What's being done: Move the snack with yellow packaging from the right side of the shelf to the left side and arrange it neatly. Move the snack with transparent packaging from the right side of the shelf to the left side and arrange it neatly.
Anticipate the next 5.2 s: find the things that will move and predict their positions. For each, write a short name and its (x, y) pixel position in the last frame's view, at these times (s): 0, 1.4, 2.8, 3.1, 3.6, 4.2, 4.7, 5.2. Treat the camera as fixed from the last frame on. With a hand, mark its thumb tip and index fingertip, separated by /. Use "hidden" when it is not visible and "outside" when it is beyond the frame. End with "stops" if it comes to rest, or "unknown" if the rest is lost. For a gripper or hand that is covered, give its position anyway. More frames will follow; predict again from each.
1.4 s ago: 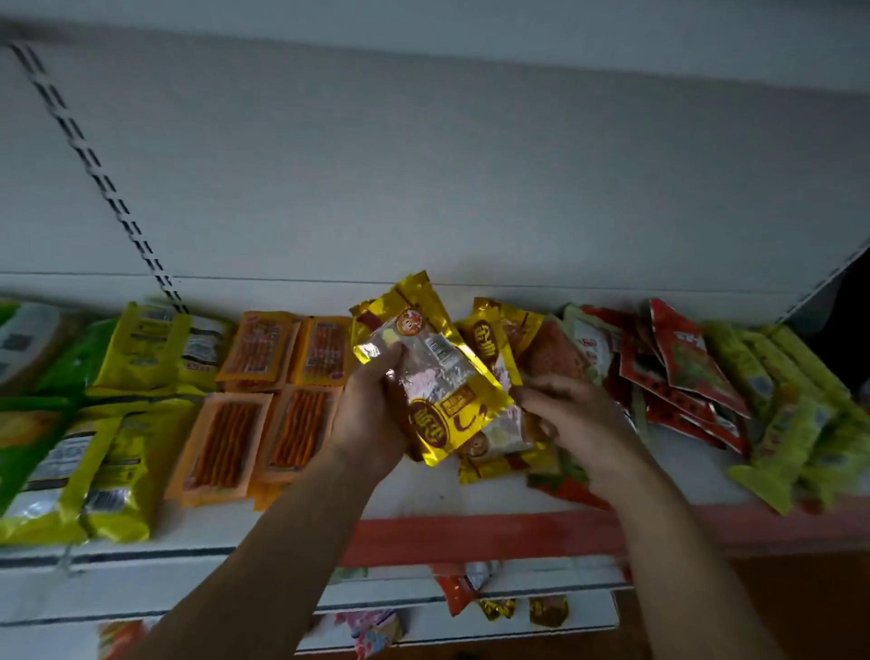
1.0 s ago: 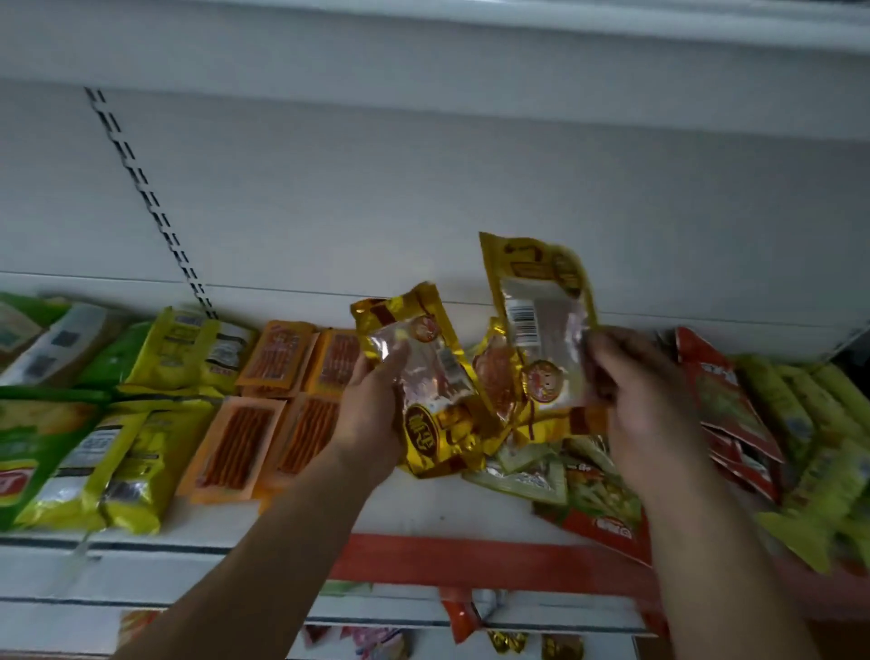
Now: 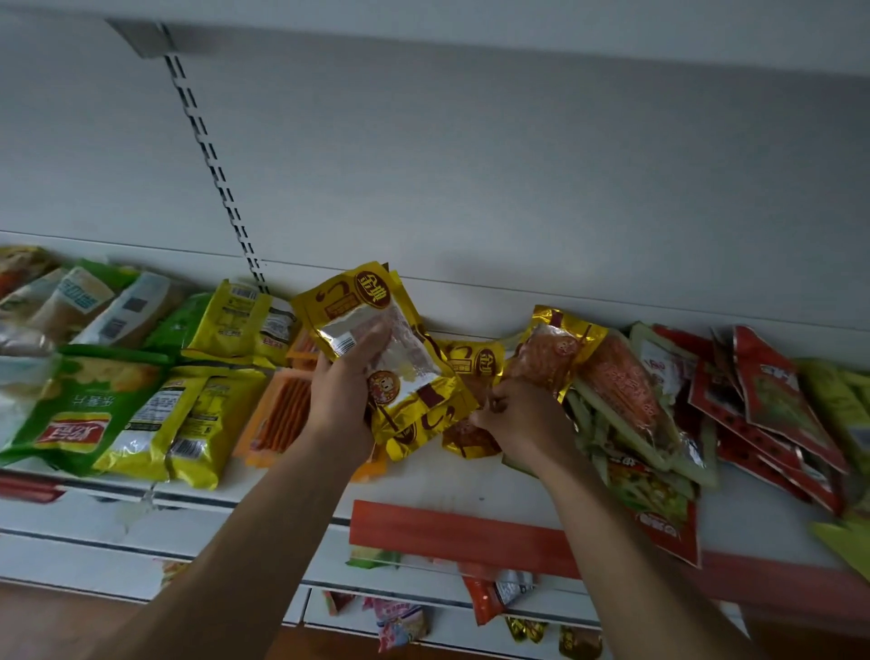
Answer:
stack of gold-yellow snack packets: (387, 367) (428, 367) (485, 406) (475, 377) (453, 370) (440, 367) (443, 374) (439, 383)
gold-yellow snack packet: (469, 395) (437, 350) hidden hidden hidden hidden hidden hidden
gold-yellow snack packet: (548, 357) (554, 344) (508, 401) hidden hidden hidden hidden hidden
stack of green-edged transparent snack packets: (632, 401) (632, 401) (632, 401) (632, 401) (632, 401) (632, 401) (632, 401) (596, 391)
left hand: (390, 330)/(384, 321) (448, 346)/(436, 336) (503, 377)/(487, 357) (474, 333)/(433, 312) (434, 367)/(429, 324) (432, 384)/(428, 329) (429, 371)/(424, 338) (584, 432)/(548, 388)
right hand: (468, 409)/(486, 412) (564, 336)/(554, 324) (476, 417)/(504, 365) (469, 369)/(478, 350) (443, 347)/(484, 326) (455, 335)/(484, 309) (465, 333)/(481, 315) (597, 417)/(641, 361)

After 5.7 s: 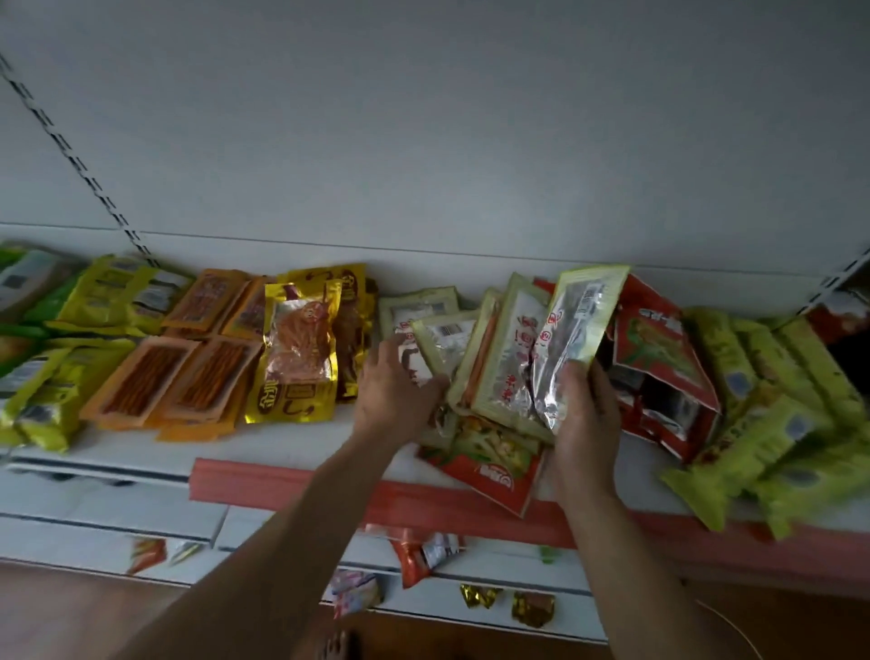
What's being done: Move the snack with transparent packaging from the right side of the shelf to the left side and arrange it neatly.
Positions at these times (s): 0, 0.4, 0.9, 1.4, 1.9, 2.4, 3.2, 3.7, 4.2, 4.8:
stack of green-edged transparent snack packets: (510, 357) (508, 351) (516, 346) (473, 326) (437, 343) (467, 338) (454, 318) (458, 316) (459, 328) (449, 294)
left hand: (446, 374)/(403, 335) (459, 349)/(445, 341) (500, 367)/(457, 331) (424, 350)/(417, 326) (423, 344)/(423, 333) (446, 349)/(452, 340) (425, 311)/(432, 308) (411, 331)/(406, 317) (417, 333)/(410, 319) (409, 314)/(423, 298)
right hand: (571, 362)/(564, 344) (539, 366)/(563, 348) (546, 370)/(548, 361) (541, 333)/(533, 352) (455, 356)/(468, 315) (493, 334)/(503, 330) (468, 292)/(512, 297) (495, 271)/(495, 287) (475, 305)/(470, 312) (414, 278)/(485, 266)

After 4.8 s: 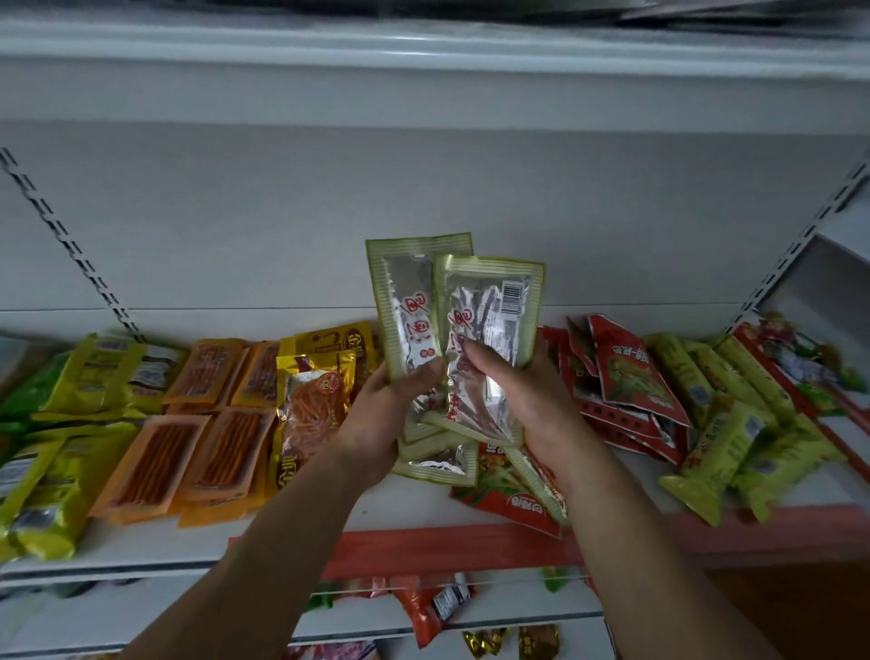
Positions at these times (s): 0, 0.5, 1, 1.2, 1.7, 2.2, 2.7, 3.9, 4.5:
stack of green-edged transparent snack packets: (455, 343) (467, 345) (500, 367) (540, 378) (532, 444) (543, 429) (510, 358) (485, 362) (478, 362)
green-edged transparent snack packet: (440, 456) (440, 456) (440, 456) (440, 456) (445, 412) (431, 389) (445, 332) hidden hidden
left hand: (444, 367)/(444, 351) (437, 369)/(427, 354) (468, 331)/(485, 355) (455, 347)/(469, 352) (462, 441)/(433, 384) (431, 393)/(424, 373) (450, 325)/(478, 347) (481, 405)/(459, 337) (476, 367)/(455, 339)
right hand: (455, 337)/(494, 318) (523, 330)/(532, 320) (500, 354)/(492, 336) (542, 372)/(539, 346) (510, 430)/(543, 393) (550, 403)/(558, 385) (538, 340)/(536, 330) (478, 378)/(508, 329) (458, 385)/(473, 354)

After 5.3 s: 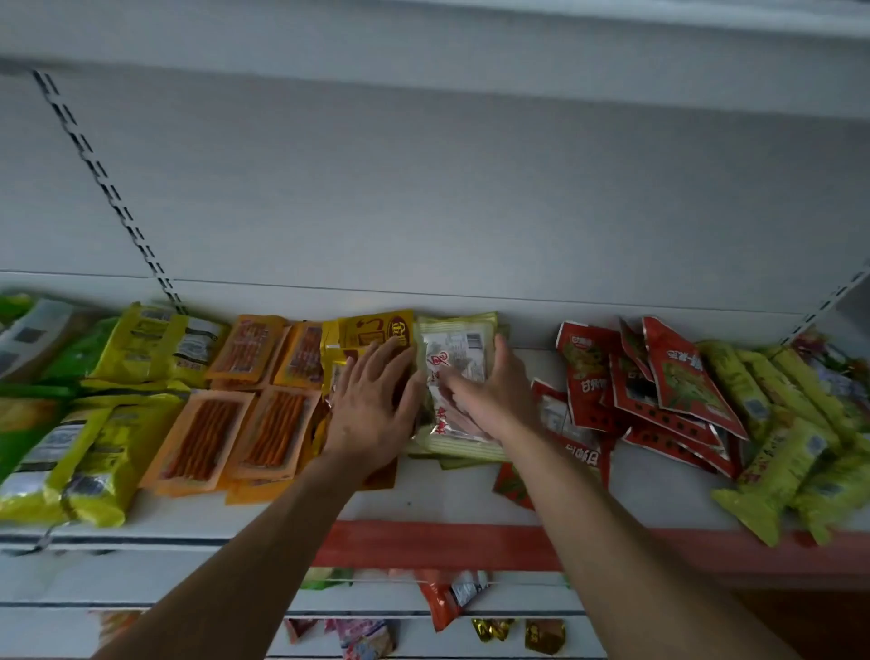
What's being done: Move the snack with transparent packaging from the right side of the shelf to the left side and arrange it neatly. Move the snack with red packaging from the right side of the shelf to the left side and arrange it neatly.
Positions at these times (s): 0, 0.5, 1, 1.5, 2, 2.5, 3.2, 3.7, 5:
stack of red snack packets: (659, 395) (659, 395) (659, 395) (702, 386) (736, 369) (697, 384) (698, 391) (685, 348) (755, 355)
left hand: (419, 371)/(412, 342) (428, 392)/(417, 386) (609, 422)/(608, 386) (596, 434)/(575, 391) (606, 432)/(548, 365) (592, 377)/(611, 383) (629, 411)/(605, 387) (592, 358)/(573, 355) (682, 333)/(657, 328)
right hand: (438, 362)/(481, 339) (452, 359)/(494, 340) (604, 364)/(639, 332) (646, 427)/(673, 368) (685, 387)/(692, 364) (668, 410)/(676, 370) (675, 396)/(710, 358) (690, 375)/(698, 364) (670, 303)/(678, 266)

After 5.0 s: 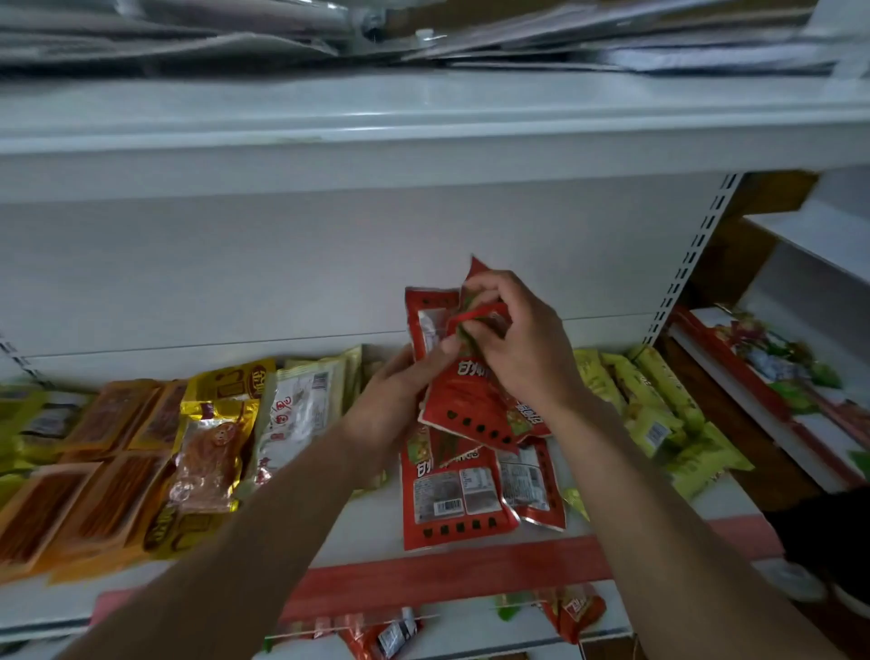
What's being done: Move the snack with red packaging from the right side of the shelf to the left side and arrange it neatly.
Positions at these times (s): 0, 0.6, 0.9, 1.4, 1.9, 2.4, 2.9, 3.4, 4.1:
stack of red snack packets: (469, 367) (457, 367) (508, 365) (474, 394) (473, 369) (389, 354) (370, 339) (466, 404) (364, 377)
red snack packet: hidden hidden hidden hidden hidden (502, 412) (528, 341) (499, 408) (377, 366)
red snack packet: (527, 483) (527, 483) (527, 483) (527, 483) (527, 483) (527, 483) (527, 483) (527, 483) (463, 488)
left hand: (462, 350)/(465, 346) (436, 395)/(429, 354) (413, 371)/(412, 342) (446, 389)/(463, 344) (485, 407)/(473, 375) (418, 372)/(400, 359) (403, 356)/(386, 345) (483, 399)/(491, 392) (397, 390)/(383, 368)
right hand: (462, 322)/(463, 287) (483, 368)/(511, 356) (524, 352)/(526, 345) (490, 371)/(473, 371) (491, 339)/(496, 330) (468, 430)/(486, 404) (577, 312)/(574, 307) (525, 333)/(526, 329) (424, 476)/(469, 433)

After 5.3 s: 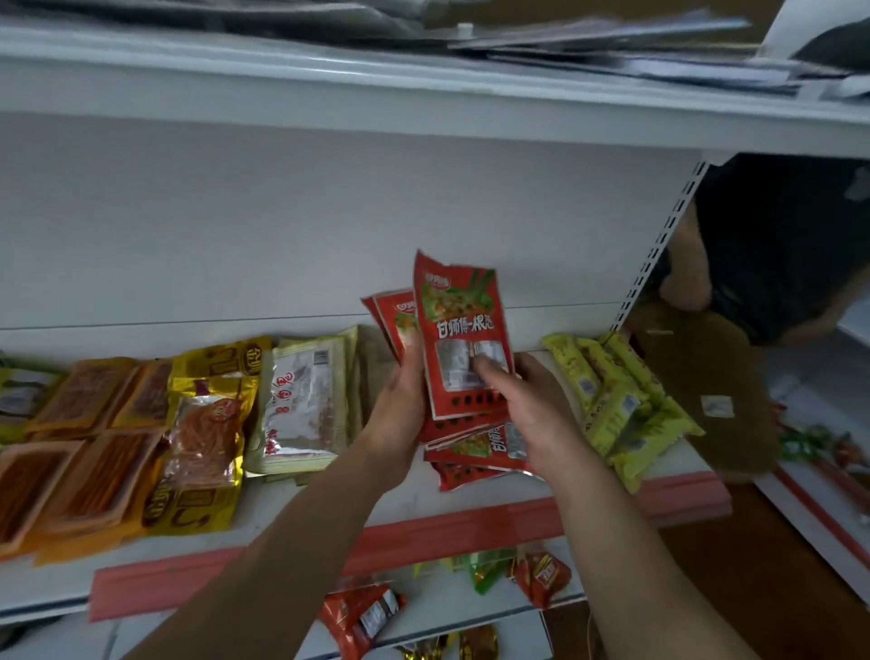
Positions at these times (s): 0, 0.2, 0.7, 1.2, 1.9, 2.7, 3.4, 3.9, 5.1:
stack of red snack packets: (451, 351) (453, 360) (392, 320) (428, 336) (401, 336) (453, 362) (459, 376) (476, 362) (474, 396)
red snack packet: (464, 337) (469, 335) (412, 295) hidden hidden hidden hidden hidden hidden
red snack packet: (483, 449) (483, 449) (481, 423) (510, 326) (421, 322) hidden hidden hidden hidden
red snack packet: hidden hidden (491, 422) (491, 422) (491, 422) (490, 339) (480, 365) (504, 345) (500, 387)
left hand: (428, 330)/(464, 339) (479, 360)/(475, 359) (423, 343)/(398, 328) (462, 354)/(451, 334) (421, 357)/(402, 341) (464, 389)/(449, 356) (462, 406)/(433, 355) (478, 380)/(445, 337) (459, 348)/(446, 351)
right hand: (474, 355)/(476, 357) (471, 365)/(477, 361) (468, 459)/(470, 401) (503, 331)/(499, 320) (465, 387)/(497, 376) (482, 357)/(486, 337) (476, 388)/(501, 336) (491, 369)/(510, 336) (467, 386)/(482, 350)

